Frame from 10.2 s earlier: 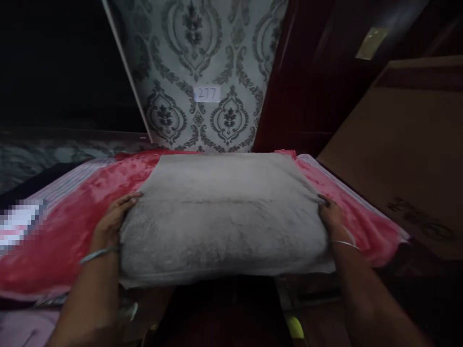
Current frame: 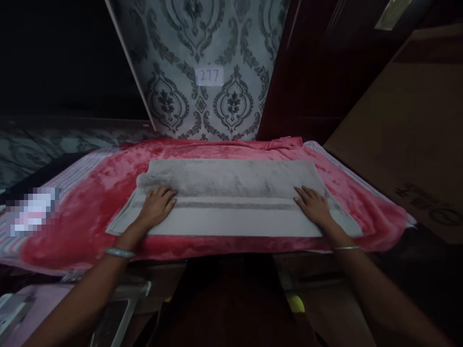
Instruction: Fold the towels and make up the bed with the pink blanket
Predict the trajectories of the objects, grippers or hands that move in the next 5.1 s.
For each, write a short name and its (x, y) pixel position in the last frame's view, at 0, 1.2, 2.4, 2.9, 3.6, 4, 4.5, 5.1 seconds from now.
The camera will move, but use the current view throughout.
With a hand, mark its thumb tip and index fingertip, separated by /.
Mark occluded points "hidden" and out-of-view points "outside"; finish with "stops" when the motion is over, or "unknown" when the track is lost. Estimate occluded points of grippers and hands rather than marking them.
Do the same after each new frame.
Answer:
grey towel with stripe: (233, 196) (247, 191) (243, 188) (243, 198) (240, 196) (225, 194) (219, 191) (216, 189)
left hand: (174, 200)/(176, 193) (144, 210)/(146, 203) (145, 211)/(146, 203) (144, 205)/(144, 199) (205, 193)/(205, 179) (229, 180)/(229, 170) (223, 164)/(222, 157) (217, 160)/(216, 157)
right hand: (295, 197)/(294, 188) (176, 174)/(172, 170) (156, 184)/(152, 176) (206, 197)/(201, 187) (266, 193)/(264, 183) (272, 184)/(271, 174) (296, 165)/(298, 159) (308, 159)/(306, 161)

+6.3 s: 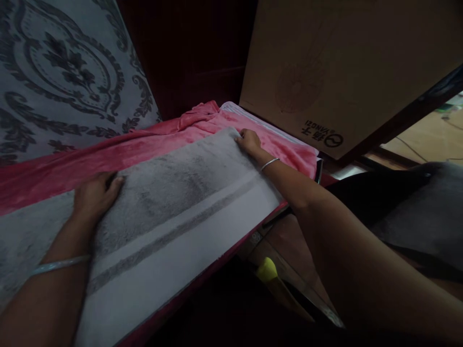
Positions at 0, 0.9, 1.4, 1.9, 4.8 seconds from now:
grey towel with stripe: (116, 231) (132, 222) (127, 223) (133, 240) (153, 224)
left hand: (122, 176)/(117, 171) (155, 160)/(151, 154) (216, 203)/(219, 184) (174, 215)/(175, 195) unknown
right hand: (235, 138)/(238, 137) (240, 137)/(240, 135) (265, 162)/(263, 157) (233, 185)/(228, 172) (212, 152)/(213, 145)

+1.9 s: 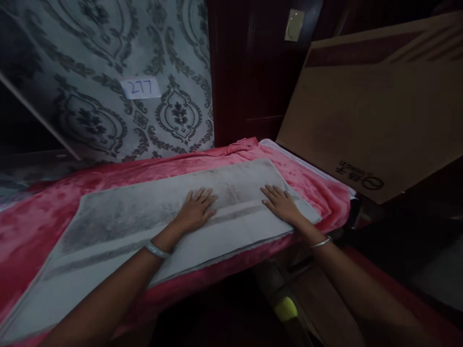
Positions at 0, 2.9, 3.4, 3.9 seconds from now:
grey towel with stripe: (184, 220) (194, 218) (193, 216) (199, 221)
right hand: (263, 200)/(260, 190) (250, 172)/(252, 167) (235, 174)/(234, 168) (260, 168)/(261, 163)

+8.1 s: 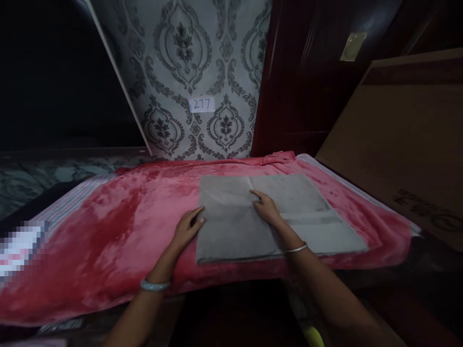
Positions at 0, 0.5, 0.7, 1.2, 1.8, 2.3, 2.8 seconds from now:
left hand: (202, 219)/(203, 208) (207, 224)/(205, 208) (209, 226)/(207, 210) (209, 226)/(208, 210) (206, 226)/(206, 212) (234, 236)/(234, 216) (226, 200)/(226, 190)
right hand: (255, 204)/(249, 192) (257, 204)/(253, 194) (260, 204)/(256, 193) (260, 205)/(258, 193) (257, 188)/(252, 182) (238, 189)/(241, 181) (233, 197)/(234, 186)

